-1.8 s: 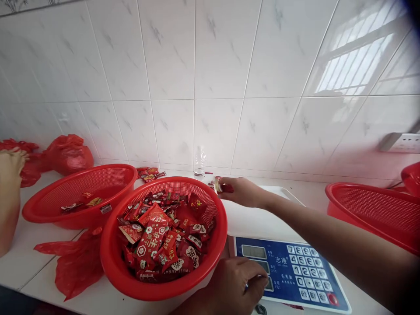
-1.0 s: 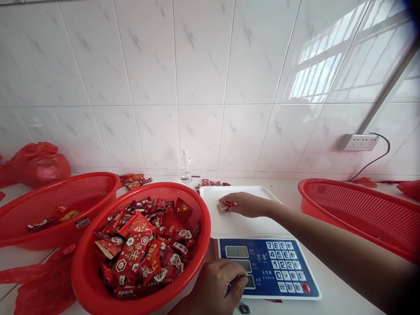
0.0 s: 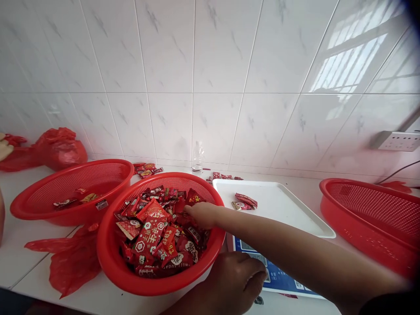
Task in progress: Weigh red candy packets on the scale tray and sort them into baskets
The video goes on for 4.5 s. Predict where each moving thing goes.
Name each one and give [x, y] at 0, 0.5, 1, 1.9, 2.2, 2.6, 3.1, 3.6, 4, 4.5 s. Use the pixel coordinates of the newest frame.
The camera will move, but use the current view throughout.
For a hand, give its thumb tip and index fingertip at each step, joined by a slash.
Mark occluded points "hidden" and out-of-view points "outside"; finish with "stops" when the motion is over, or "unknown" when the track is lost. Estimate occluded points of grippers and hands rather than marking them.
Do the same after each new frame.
orange-red candy packet: hidden hidden hidden [187, 210] [233, 185] [250, 201] [248, 221] stops
left hand: [262, 275]/[267, 279] [264, 277]/[268, 279] [264, 280]/[268, 282] [263, 277]/[266, 280] [264, 279]/[268, 280] [260, 273]/[263, 279] [259, 272]/[263, 278] [262, 269]/[264, 278] [251, 264]/[260, 264] [194, 229]/[195, 216]
right hand: [198, 224]/[187, 214] [194, 230]/[183, 221] [202, 244]/[187, 218] [185, 213]/[191, 211] [224, 181]/[229, 187] [249, 189]/[254, 197] [249, 202]/[242, 196] [265, 222]/[253, 203] [277, 239]/[269, 228] [284, 241]/[276, 234]

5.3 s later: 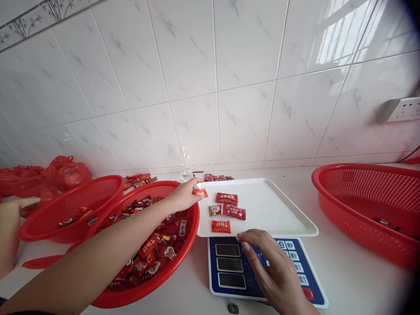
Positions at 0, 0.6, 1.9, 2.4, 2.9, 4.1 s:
small red and yellow candy packet: [200, 192] [212, 199] stops
dark red patterned candy packets: hidden hidden [177, 217] [173, 217] [170, 203] [208, 209]
left hand: [202, 196]/[204, 184] [176, 216]/[177, 210] [177, 229]/[178, 215] [173, 226]/[175, 224] [171, 210]/[173, 204] [222, 186]/[220, 186]

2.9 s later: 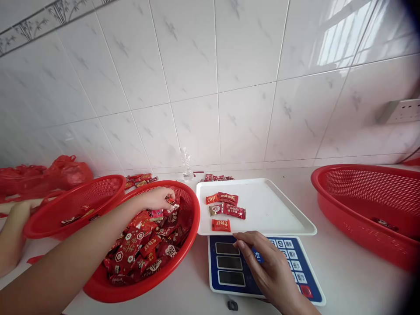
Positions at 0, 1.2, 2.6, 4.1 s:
red candy packet with pale lettering: [228, 199] [228, 199] [235, 195] hidden
crimson candy packet: [234, 212] [234, 212] [243, 210] hidden
dark red patterned candy packets: [171, 202] [209, 208] hidden hidden
maroon and gold candy packet: hidden hidden [278, 238] [269, 236]
left hand: [172, 208]/[174, 203] [222, 186]/[220, 186] [250, 217]/[243, 196] [389, 186]/[364, 185]
right hand: [240, 244]/[232, 239] [243, 240]/[235, 232] [284, 217]/[259, 218] [273, 220]/[254, 229]

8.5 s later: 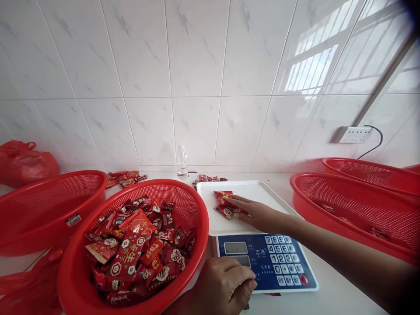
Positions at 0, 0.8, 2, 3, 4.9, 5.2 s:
red candy packet with white label: hidden [178, 237] [241, 216] stops
red candy packet with gold ends: hidden hidden [173, 217] [242, 189] [241, 201] [241, 201]
left hand: [255, 283]/[258, 280] [257, 292]/[259, 289] [250, 283]/[252, 283] [249, 271]/[251, 276] [254, 278]/[253, 279] [251, 276]/[250, 277]
right hand: [234, 213]/[224, 199] [180, 242]/[176, 237] [173, 223]/[170, 221] [242, 198]/[240, 198] unknown

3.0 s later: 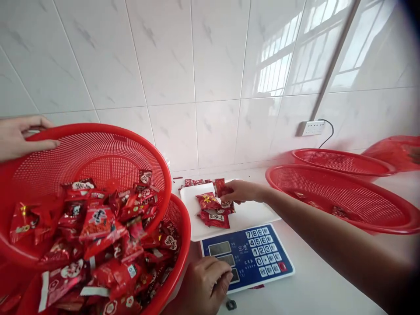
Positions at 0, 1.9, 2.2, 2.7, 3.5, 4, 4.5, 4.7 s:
square red packet with gold print: [207, 201] [207, 201] [207, 201] [207, 201] [207, 201] [212, 199] [221, 196] [221, 195]
red candy packet with white label: [217, 218] [217, 218] [217, 218] [217, 218] [217, 218] [217, 218] [227, 206] hidden
red candy packet with gold ends: [222, 190] [224, 202] [224, 202] [224, 202] [224, 202] [224, 202] [224, 202] [226, 199]
pair of red and white candy packets: hidden [201, 205] [201, 205] [201, 205] [208, 206] [209, 203] [211, 199] [212, 197]
left hand: [229, 272]/[233, 276] [234, 278]/[235, 278] [231, 276]/[233, 277] [231, 273]/[235, 274] [206, 211]/[209, 204] [211, 203]/[208, 193] [236, 210]/[228, 194] [230, 203]/[226, 195]

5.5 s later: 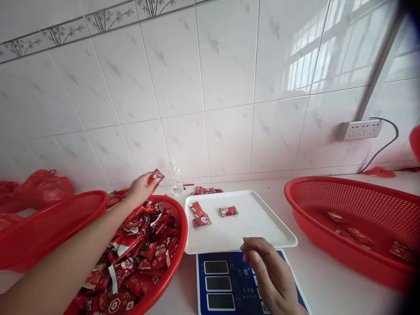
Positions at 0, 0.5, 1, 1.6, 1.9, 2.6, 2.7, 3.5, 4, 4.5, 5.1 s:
square red packet with gold print: [156, 177] [119, 199] [60, 236] [60, 236] [60, 236] hidden hidden hidden hidden hidden hidden
red candy packet with gold ends: [228, 211] [228, 211] [228, 211] [242, 210] [241, 212] hidden hidden hidden hidden hidden hidden
handful of red candy packets: hidden hidden hidden hidden hidden hidden hidden [168, 231] [177, 211] [206, 220] [216, 221]
left hand: [159, 178]/[159, 177] [101, 191]/[92, 190] [220, 226]/[210, 204] [244, 212]/[239, 210] [244, 218]/[237, 215] [96, 194]/[89, 190] [97, 199]/[90, 197] [168, 242]/[176, 236] [174, 211]/[179, 207] [203, 231]/[204, 208] [227, 236]/[221, 213]
right hand: [253, 254]/[243, 244] [247, 254]/[239, 245] [251, 250]/[241, 241] [249, 254]/[239, 247] [249, 253]/[239, 246] [245, 258]/[238, 249] [243, 257]/[235, 250] [239, 257]/[230, 251] [241, 255]/[232, 250] [240, 252]/[232, 246] [238, 251]/[230, 246]

